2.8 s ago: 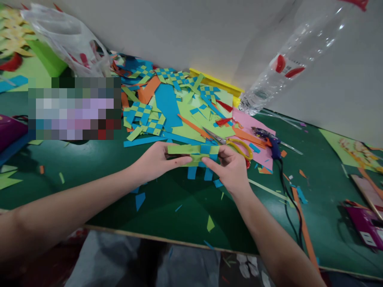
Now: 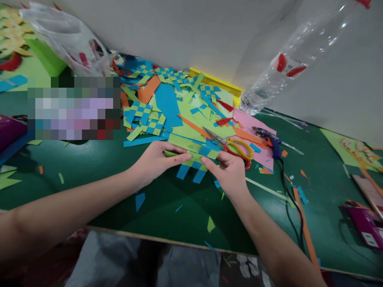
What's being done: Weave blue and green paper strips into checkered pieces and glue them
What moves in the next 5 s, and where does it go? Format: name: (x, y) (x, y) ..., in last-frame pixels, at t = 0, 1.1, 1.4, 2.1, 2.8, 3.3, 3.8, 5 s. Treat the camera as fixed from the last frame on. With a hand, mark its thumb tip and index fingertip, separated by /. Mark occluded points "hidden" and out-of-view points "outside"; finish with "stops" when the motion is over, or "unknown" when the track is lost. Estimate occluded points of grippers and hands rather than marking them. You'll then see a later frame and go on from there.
blue and green woven paper piece: (194, 155) (194, 154) (193, 154) (192, 154) (198, 153) (190, 150) (176, 127) (174, 134)
scissors with red and yellow handles: (224, 143) (224, 143) (224, 143) (224, 143) (224, 143) (224, 143) (223, 143) (206, 143)
left hand: (191, 159)/(188, 156) (191, 154)/(188, 154) (190, 155)/(186, 156) (191, 158)/(187, 158) (198, 162)/(202, 162) (193, 153)/(193, 153) (173, 126)/(170, 127) (175, 131)/(175, 131)
right hand: (202, 160)/(202, 161) (202, 160)/(202, 162) (200, 161)/(199, 161) (200, 161)/(199, 162) (212, 166)/(200, 160) (205, 170)/(191, 165) (229, 148)/(233, 142) (206, 160)/(216, 141)

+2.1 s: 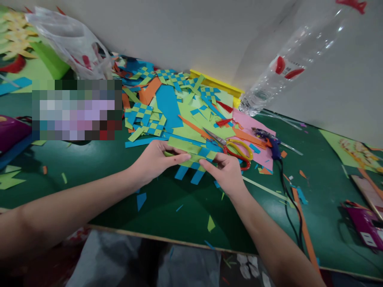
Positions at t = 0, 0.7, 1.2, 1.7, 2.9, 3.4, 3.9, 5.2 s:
blue and green woven paper piece: (193, 155) (198, 153) (191, 150) (176, 128) (174, 134) (180, 142) (179, 137) (179, 141)
scissors with red and yellow handles: (224, 143) (224, 143) (224, 143) (223, 144) (206, 144) stops
left hand: (191, 158)/(187, 159) (198, 162)/(202, 162) (193, 154)/(193, 153) (174, 127)/(171, 128) (176, 132)/(175, 132) (184, 141)/(182, 141) (182, 138)/(181, 136) (183, 139)/(180, 138)
right hand: (200, 161)/(199, 162) (211, 166)/(200, 160) (205, 170)/(191, 165) (229, 148)/(233, 143) (206, 160)/(216, 142) (205, 161)/(214, 143) (211, 157)/(215, 144) (210, 158)/(217, 139)

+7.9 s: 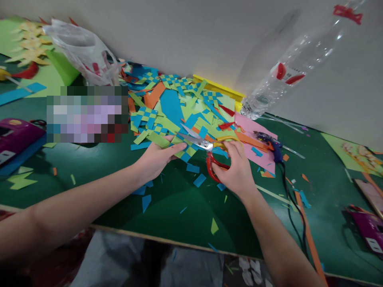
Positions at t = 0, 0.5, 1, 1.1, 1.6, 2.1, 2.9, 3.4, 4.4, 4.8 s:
blue and green woven paper piece: (184, 145) (183, 141) (182, 144) (182, 145) (183, 146) (183, 145) (183, 145) (183, 144) (183, 140) (189, 153)
scissors with red and yellow handles: (209, 146) (216, 144) (209, 148) (209, 147) (208, 149) (208, 148) (208, 147) (209, 147) (237, 132) (242, 132)
left hand: (187, 144)/(185, 140) (185, 142)/(183, 138) (184, 141)/(181, 141) (186, 143)/(182, 142) (186, 144)/(176, 143) (185, 144)/(178, 144) (185, 143)/(180, 143) (184, 143)/(180, 143) (185, 142)/(178, 137) (186, 158)/(194, 160)
right hand: (214, 160)/(219, 143) (219, 157)/(224, 143) (211, 162)/(222, 143) (210, 162)/(221, 143) (210, 164)/(219, 143) (212, 163)/(218, 144) (214, 161)/(219, 144) (216, 159)/(220, 143) (231, 149)/(240, 133) (234, 147)/(243, 133)

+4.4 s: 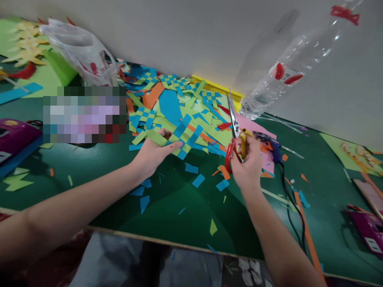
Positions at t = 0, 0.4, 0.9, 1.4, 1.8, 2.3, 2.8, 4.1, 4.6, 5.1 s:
blue and green woven paper piece: (181, 140) (188, 153) (186, 149) (185, 139) (179, 130) (179, 132) (177, 130) (178, 133) (181, 133) (183, 133)
scissors with red and yellow handles: (236, 132) (241, 132) (232, 133) (218, 140) (210, 148) (210, 148) (211, 147) (208, 149) (210, 148) (212, 149)
left hand: (184, 143)/(176, 137) (184, 158)/(193, 160) (174, 154)/(186, 139) (178, 138)/(182, 128) (173, 132)/(171, 116) (173, 132)/(166, 116) (170, 131)/(163, 117) (172, 134)/(167, 119) (173, 135)/(169, 119) (176, 140)/(172, 118)
right hand: (230, 149)/(239, 133) (233, 147)/(242, 133) (229, 151)/(238, 137) (217, 157)/(228, 138) (211, 161)/(220, 143) (216, 160)/(221, 142) (216, 160)/(223, 142) (216, 160)/(219, 143) (218, 159)/(220, 144) (220, 159)/(221, 144)

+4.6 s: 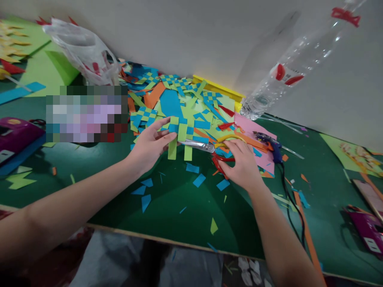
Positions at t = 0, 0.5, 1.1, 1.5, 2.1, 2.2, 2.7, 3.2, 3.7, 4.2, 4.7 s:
scissors with red and yellow handles: (211, 148) (213, 148) (213, 149) (213, 149) (228, 136) (231, 134) (215, 145) (210, 148) (211, 147) stops
right hand: (219, 159)/(221, 144) (220, 159)/(222, 144) (221, 158)/(221, 144) (222, 158)/(221, 144) (230, 150)/(235, 137) (232, 148)/(239, 136) (217, 159)/(227, 141) (215, 158)/(222, 143) (218, 158)/(222, 142) (219, 157)/(222, 141) (221, 156)/(222, 142)

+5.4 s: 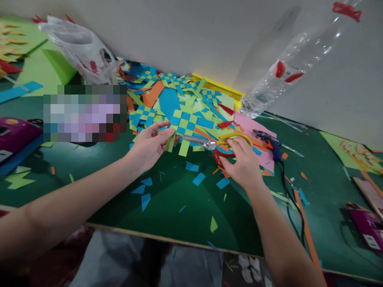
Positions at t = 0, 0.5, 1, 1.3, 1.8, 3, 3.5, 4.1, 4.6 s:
right hand: (221, 154)/(223, 140) (219, 157)/(222, 143) (219, 156)/(222, 143) (219, 156)/(221, 142) (220, 156)/(221, 142) (221, 156)/(221, 142) (220, 156)/(221, 143) (218, 158)/(220, 146) (216, 160)/(220, 146)

